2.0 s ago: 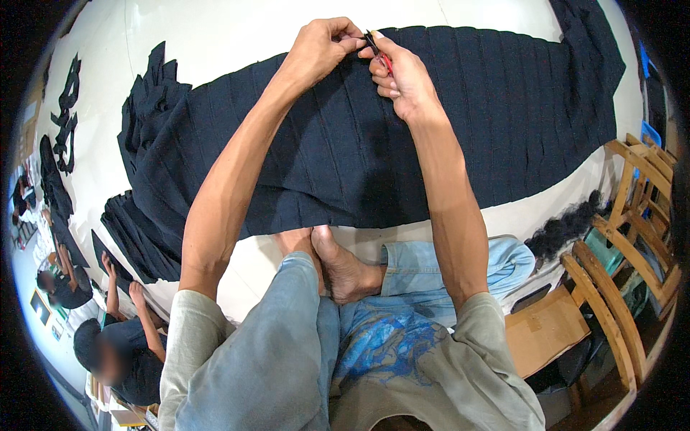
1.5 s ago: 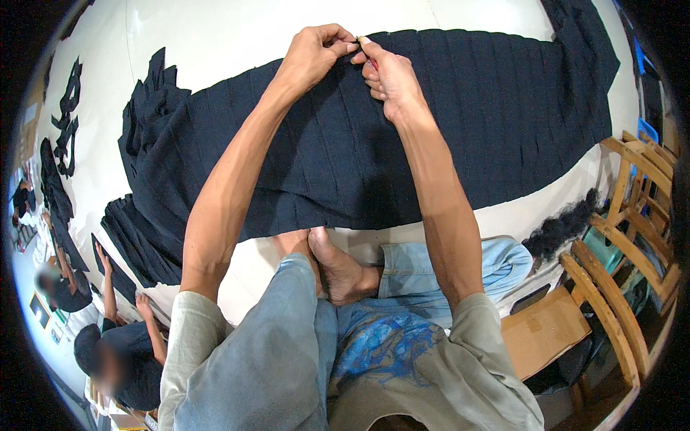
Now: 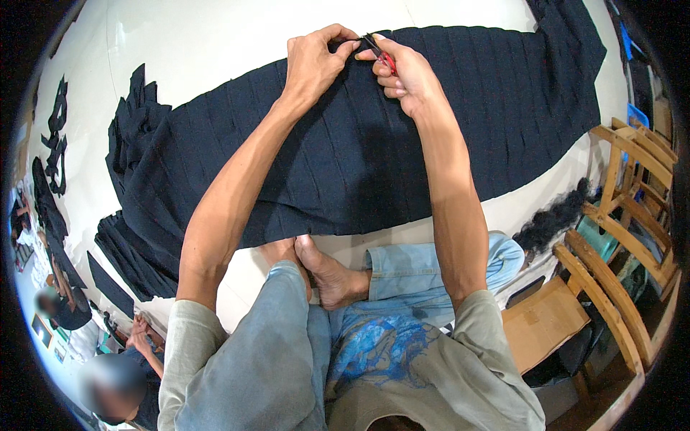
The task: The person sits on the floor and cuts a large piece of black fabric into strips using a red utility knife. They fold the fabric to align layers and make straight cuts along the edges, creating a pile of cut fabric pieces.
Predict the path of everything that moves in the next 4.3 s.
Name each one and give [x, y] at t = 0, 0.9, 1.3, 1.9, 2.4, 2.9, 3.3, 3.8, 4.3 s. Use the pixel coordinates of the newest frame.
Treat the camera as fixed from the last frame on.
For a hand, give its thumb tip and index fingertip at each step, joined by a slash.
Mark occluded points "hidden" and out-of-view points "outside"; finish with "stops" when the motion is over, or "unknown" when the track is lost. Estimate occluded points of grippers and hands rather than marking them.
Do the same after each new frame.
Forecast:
red thread snips: [382, 56] [391, 37] [380, 35] [429, 10] [408, 51] [404, 48] [427, 41] stops
long black fabric sheet: [350, 138] [352, 140] [353, 141] [352, 137] [365, 136] [364, 137] [366, 136] [377, 131] [376, 131]
left hand: [355, 44]/[352, 36] [356, 47]/[353, 39] [357, 50]/[358, 43] [373, 47]/[362, 38] [384, 33]/[379, 28] [383, 33]/[379, 28] [393, 36]/[385, 28] [404, 28]/[397, 23] [403, 34]/[400, 25]
right hand: [379, 38]/[362, 58] [380, 41]/[398, 42] [373, 38]/[386, 32] [432, 9]/[436, 26] [408, 34]/[390, 54] [404, 32]/[388, 51] [431, 26]/[409, 41] [429, 33]/[411, 48] [426, 26]/[414, 42]

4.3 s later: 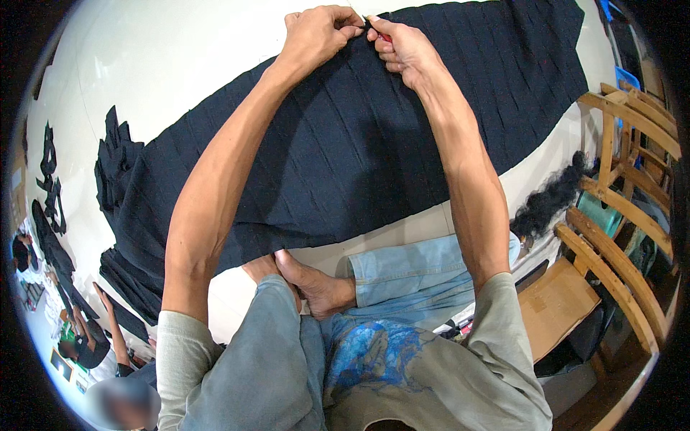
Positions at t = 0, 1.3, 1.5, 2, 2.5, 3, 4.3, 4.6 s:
red thread snips: [381, 33] [406, 26] [436, 27] [430, 28] [426, 21] [450, 24] [446, 20] [441, 14]
long black fabric sheet: [343, 135] [362, 132] [361, 130] [368, 132] [369, 131] [385, 122] stops
left hand: [354, 30]/[352, 21] [383, 18]/[378, 14] [400, 14]/[383, 12] [402, 9]/[393, 3] [406, 14]/[398, 8] [430, 7]/[421, 2] [426, 8]/[417, 8] [427, 11]/[416, 5]
right hand: [374, 17]/[366, 37] [401, 10]/[389, 27] [433, 10]/[413, 21] [428, 10]/[413, 28] [420, 5]/[412, 22] [452, 8]/[437, 24] [444, 7]/[440, 24] [442, 3]/[433, 20]

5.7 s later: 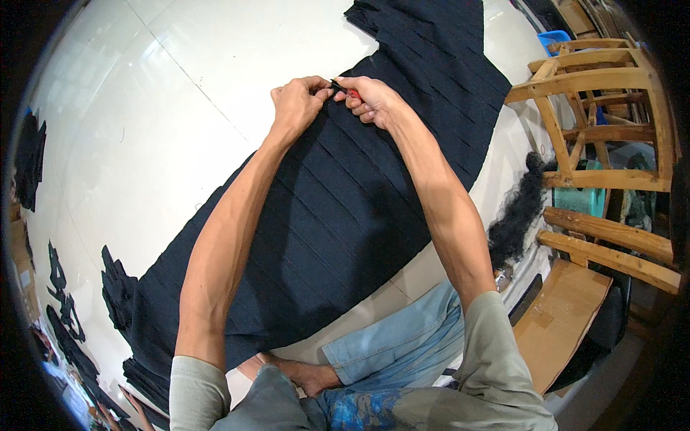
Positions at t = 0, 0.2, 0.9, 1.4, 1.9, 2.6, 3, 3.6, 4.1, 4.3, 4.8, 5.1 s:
red thread snips: [348, 92] [349, 93] [347, 92] [361, 83] [383, 85] [365, 82] [360, 81] [358, 80] [393, 93] [409, 152] hidden hidden
long black fabric sheet: [328, 213] [328, 214] [329, 215] [329, 216] [329, 212] [332, 210] [333, 211] [333, 211] [332, 206] [333, 206] [284, 229] [284, 229]
left hand: [330, 89]/[327, 88] [331, 90]/[327, 89] [329, 87]/[325, 88] [329, 88]/[325, 88] [333, 88]/[324, 86] [342, 77]/[337, 76] [342, 77]/[338, 78] [342, 78]/[337, 76] [341, 79]/[334, 78] [332, 95]/[318, 83] [240, 287]/[214, 266] [235, 332]/[213, 319]
right hand: [340, 78]/[340, 98] [339, 81]/[343, 100] [339, 80]/[344, 99] [356, 64]/[344, 85] [386, 70]/[368, 87] [358, 68]/[351, 89] [351, 67]/[354, 85] [350, 67]/[350, 85] [397, 82]/[381, 103] [407, 146]/[400, 163] [430, 220]/[436, 218] [448, 211]/[468, 206]

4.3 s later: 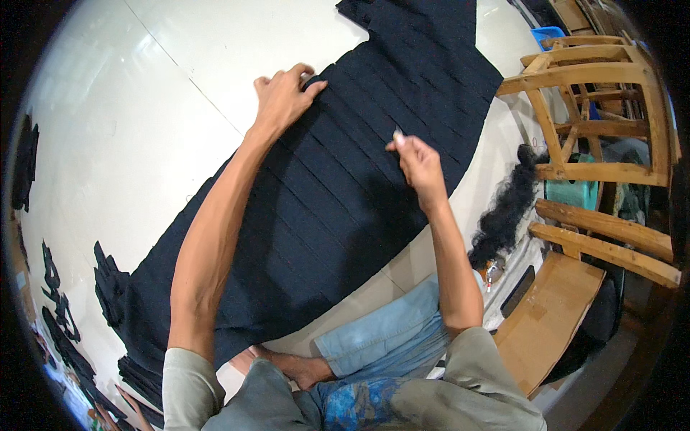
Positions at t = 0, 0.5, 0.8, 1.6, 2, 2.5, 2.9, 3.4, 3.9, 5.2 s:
red thread snips: [400, 140] hidden hidden [458, 220] stops
long black fabric sheet: [323, 197] [275, 221] [275, 221] [275, 221] [243, 229] [281, 233] [281, 233] [298, 225] [297, 228] [265, 226]
left hand: [324, 85]/[309, 74] [231, 279]/[205, 258] [227, 326]/[205, 313] [220, 354]/[207, 350] [225, 360]/[212, 357] [224, 375]/[214, 368] [186, 253]/[166, 237] [189, 264]/[182, 265] [186, 247]/[178, 247] [175, 256]/[171, 262]
right hand: [398, 136]/[392, 153] [422, 211]/[427, 209] [439, 202]/[460, 198] [434, 140]/[432, 141] [448, 117]/[450, 108] [452, 175]/[470, 167] [371, 69]/[356, 49] [420, 60]/[413, 48] [417, 57]/[410, 48] [419, 46]/[424, 39]

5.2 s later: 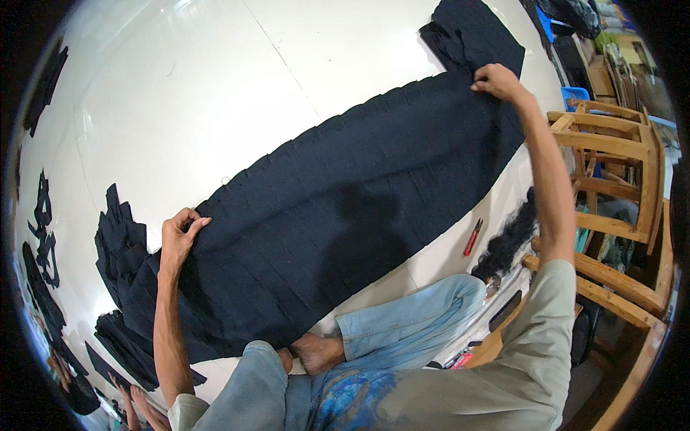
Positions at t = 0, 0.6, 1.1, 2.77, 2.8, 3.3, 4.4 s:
long black fabric sheet: [345, 207] [347, 207] [485, 341] [485, 341] [485, 341] [485, 341] [295, 245]
left hand: [206, 218]/[198, 223] [211, 226]/[199, 221] [260, 206]/[255, 177] [345, 283]/[367, 255] [351, 294]/[374, 271] [330, 308]/[342, 298] [192, 253]/[176, 232]
right hand: [475, 86]/[479, 81] [460, 78]/[459, 66] [453, 212]/[450, 224] [357, 293]/[360, 287] [357, 294]/[359, 287] [373, 307]/[376, 299] unknown

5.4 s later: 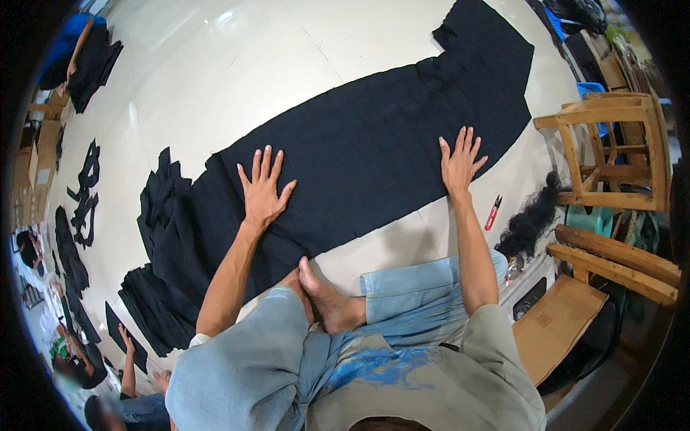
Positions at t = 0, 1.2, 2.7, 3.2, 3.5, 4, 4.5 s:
long black fabric sheet: [334, 169] [352, 158] [318, 187] [297, 190] [296, 194] [310, 188] [316, 183]
right hand: [443, 142]/[466, 130] [437, 97]/[461, 91] [417, 107]/[442, 98] [335, 116]/[339, 92] [286, 129]/[282, 119] [364, 127]/[373, 111] [495, 212]/[510, 209]

